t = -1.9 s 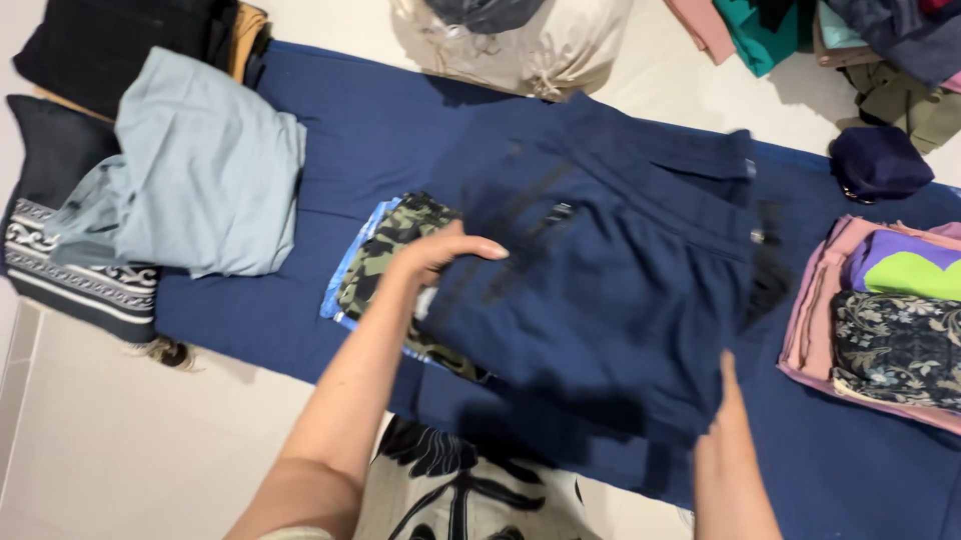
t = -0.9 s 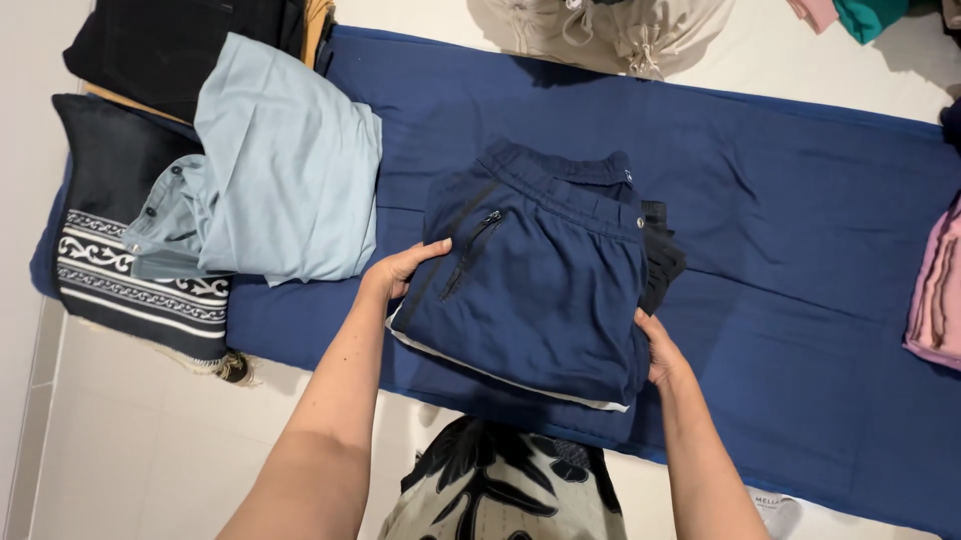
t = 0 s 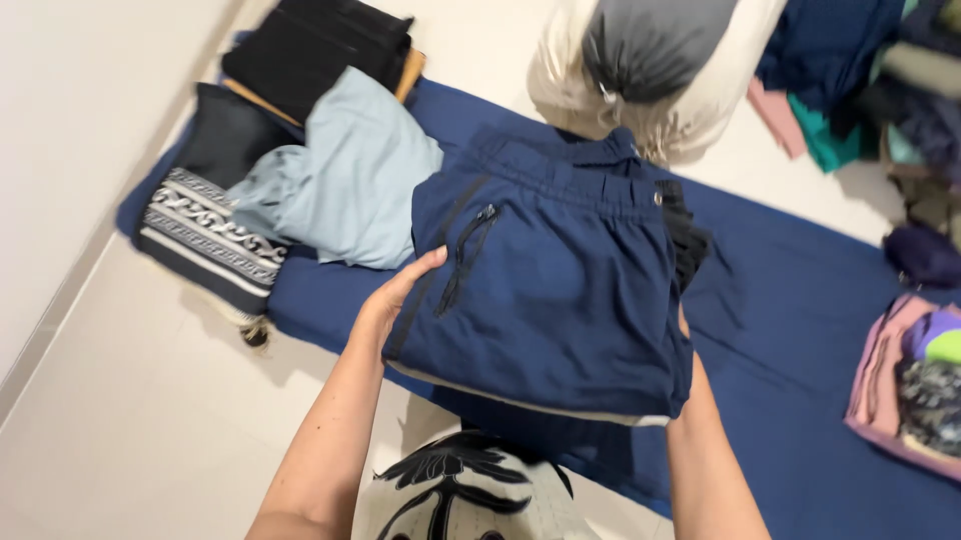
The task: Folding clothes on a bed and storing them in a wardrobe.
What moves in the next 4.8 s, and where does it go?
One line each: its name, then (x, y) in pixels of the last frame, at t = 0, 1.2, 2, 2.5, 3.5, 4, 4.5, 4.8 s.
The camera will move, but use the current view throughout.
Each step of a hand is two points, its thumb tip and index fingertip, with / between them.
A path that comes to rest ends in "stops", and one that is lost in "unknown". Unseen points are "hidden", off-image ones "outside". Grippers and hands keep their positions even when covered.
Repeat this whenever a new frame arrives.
stack of folded shorts with navy pair on top: (548, 285) (522, 286) (565, 293) outside hidden hidden hidden hidden
left hand: (445, 250)/(462, 271) (321, 369)/(371, 317) (332, 374)/(408, 350) outside unknown
right hand: (648, 305)/(620, 307) (720, 295)/(678, 282) (571, 243)/(539, 236) outside unknown

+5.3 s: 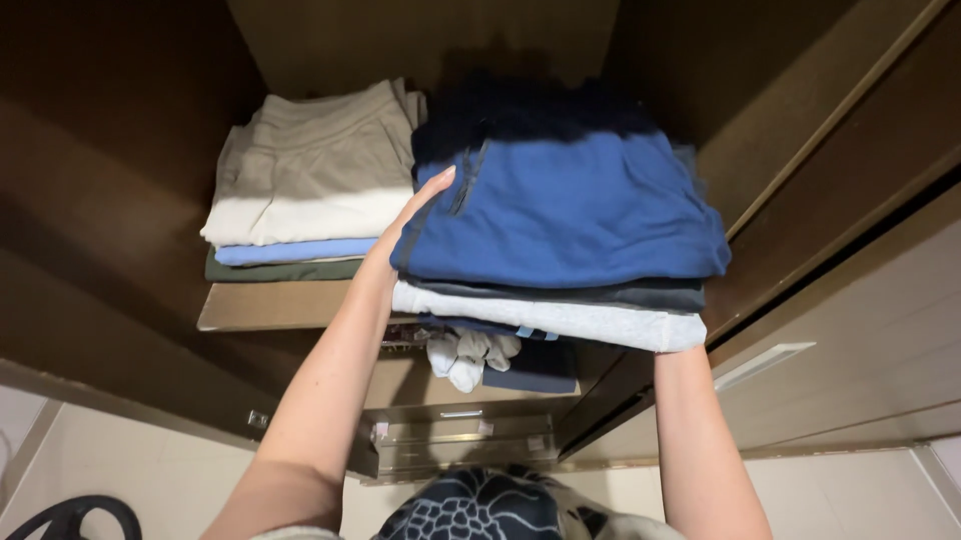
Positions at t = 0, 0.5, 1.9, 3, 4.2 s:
stack of folded shorts with navy pair on top: (559, 210) (567, 216) (546, 218) (544, 186) (525, 175)
left hand: (449, 171)/(470, 177) (452, 173)/(475, 171) (471, 333)/(517, 248) (391, 228)/(388, 176) (389, 279)/(374, 197)
right hand: (714, 270)/(688, 251) (697, 289)/(671, 271) (591, 342)/(568, 256) (518, 314)/(506, 209) (458, 293)/(434, 202)

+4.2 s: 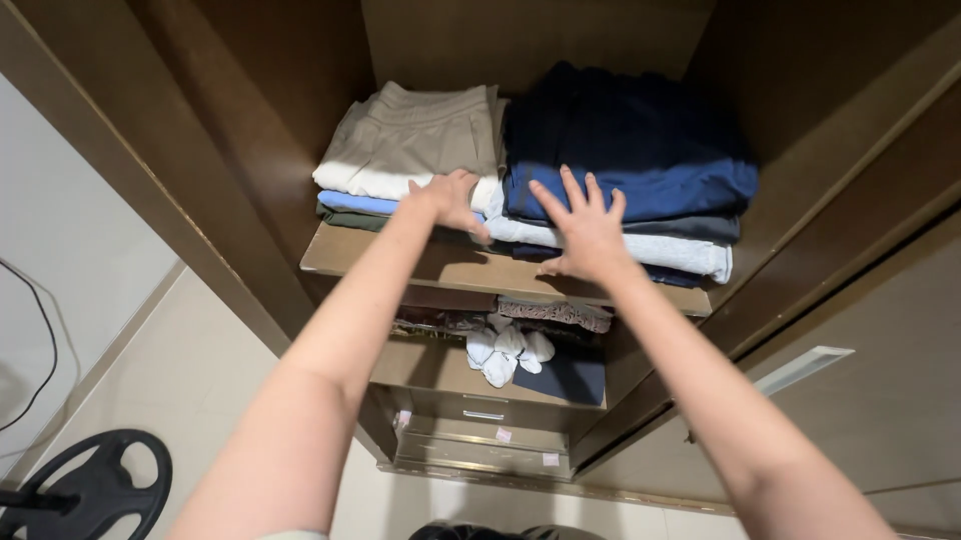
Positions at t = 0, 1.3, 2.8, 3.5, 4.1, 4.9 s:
left hand: (482, 247)/(476, 178) (616, 198)/(597, 131) (631, 156)/(617, 115) (631, 155)/(618, 114) (636, 181)/(628, 129) (643, 346)/(657, 266)
right hand: (541, 268)/(538, 182) (650, 184)/(686, 148) (630, 160)/(652, 122) (630, 160)/(651, 123) (628, 198)/(655, 159) (636, 381)/(671, 342)

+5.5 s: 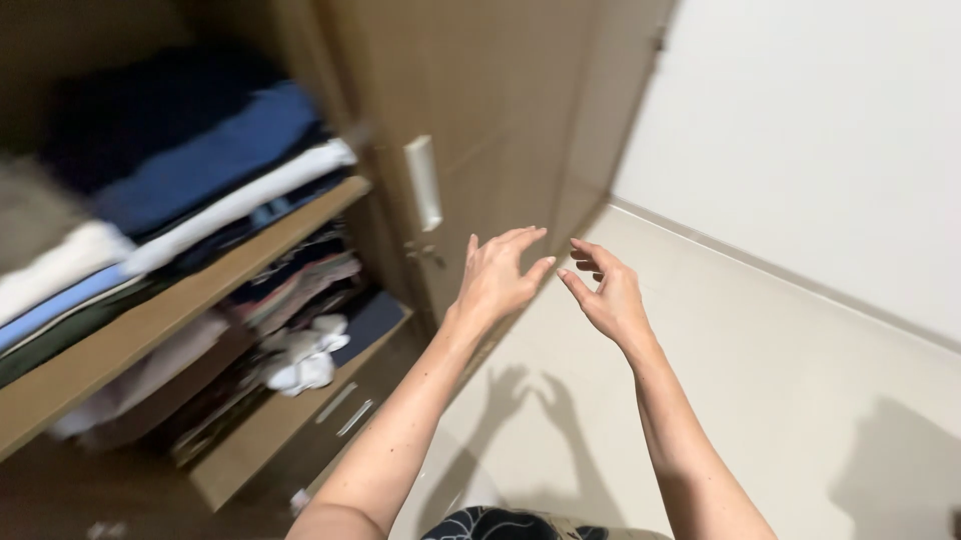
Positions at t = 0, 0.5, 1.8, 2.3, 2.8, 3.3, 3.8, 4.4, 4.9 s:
left hand: (547, 263)/(542, 232) (831, 326)/(825, 297) outside outside outside outside outside outside outside
right hand: (562, 273)/(574, 241) (878, 354)/(901, 334) outside outside outside outside outside outside outside

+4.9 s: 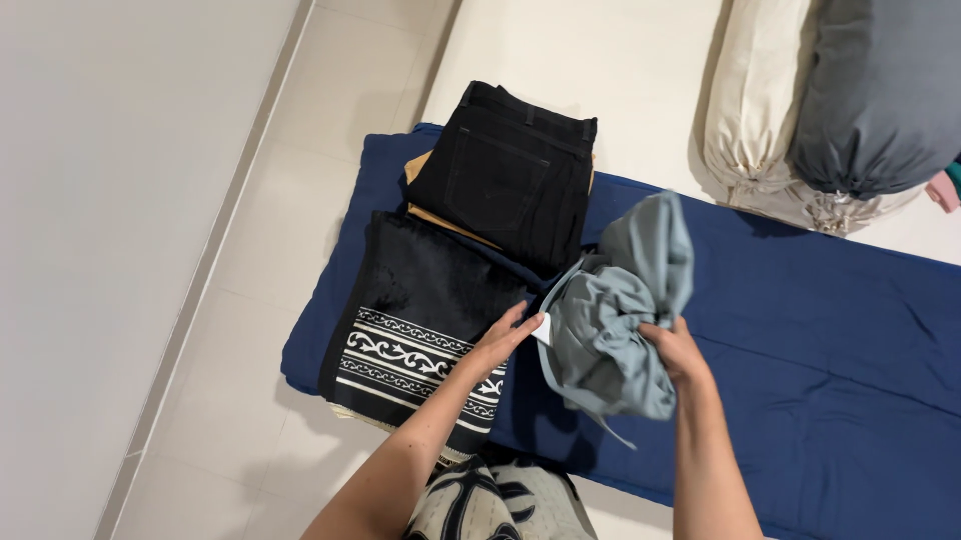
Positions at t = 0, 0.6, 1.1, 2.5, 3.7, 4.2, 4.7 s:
light blue shirt: (619, 315) (488, 336) (434, 357) (420, 349) stops
folded black jeans: (506, 172) (506, 172) (506, 172) (639, 316) (746, 325) (775, 335) (775, 335)
left hand: (540, 317)/(524, 304) (452, 305)/(440, 286) (462, 308)/(425, 266) (590, 334)/(581, 316) (667, 363)/(644, 338) (561, 270)/(571, 246) (504, 240)/(518, 211)
right hand: (640, 326)/(635, 311) (533, 333)/(520, 332) (552, 282)/(568, 272) (692, 402)/(687, 387) (794, 382)/(813, 375) (705, 314)/(701, 300) (600, 299)/(594, 284)

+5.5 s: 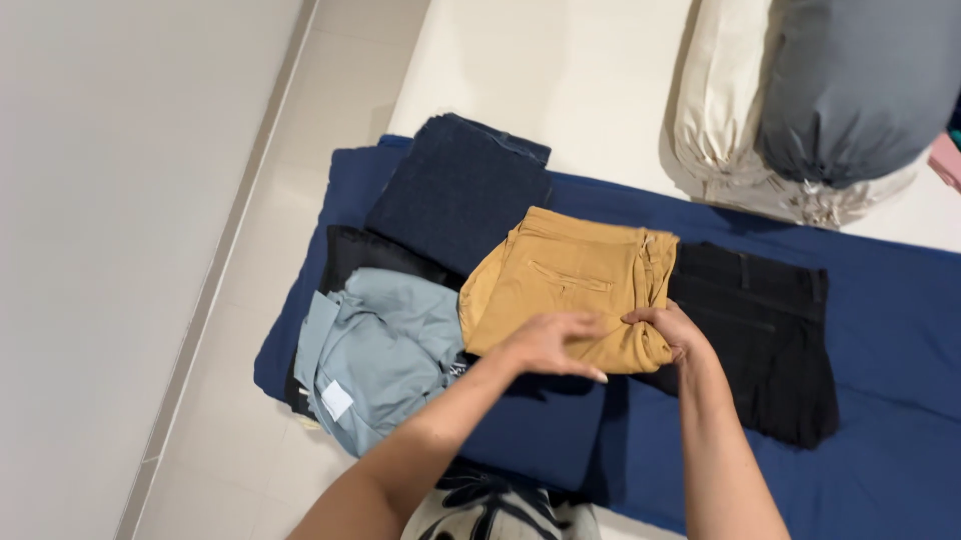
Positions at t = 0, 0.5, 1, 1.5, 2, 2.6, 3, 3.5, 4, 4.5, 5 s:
folded mustard trousers: (574, 293) (648, 344) (768, 332) (737, 325) (742, 335) (738, 332) (738, 332) (738, 332) (738, 332) (738, 332) hidden
folded dark blue jeans: (458, 192) (458, 192) (458, 192) (458, 192) (458, 192) (458, 192) (465, 196) (478, 195) (532, 279) (569, 337) (750, 326)
left hand: (597, 380)/(606, 329) (553, 314)/(588, 331) (707, 302)/(688, 286) (664, 328)/(634, 298) (683, 336)/(634, 314) (515, 282)/(487, 245) (476, 277)/(486, 249) (498, 242)/(500, 235) (507, 280)/(478, 254) (558, 323)/(531, 295) (698, 301)/(676, 266)
right hand: (629, 317)/(625, 302) (700, 381)/(681, 320) (822, 383)/(827, 340) (808, 351)/(826, 349) (792, 350)/(814, 369) (708, 309)/(736, 288) (579, 314)/(586, 295) (584, 254)/(532, 269) (572, 302)/(569, 300) (606, 321)/(614, 333) (830, 357)/(817, 348)

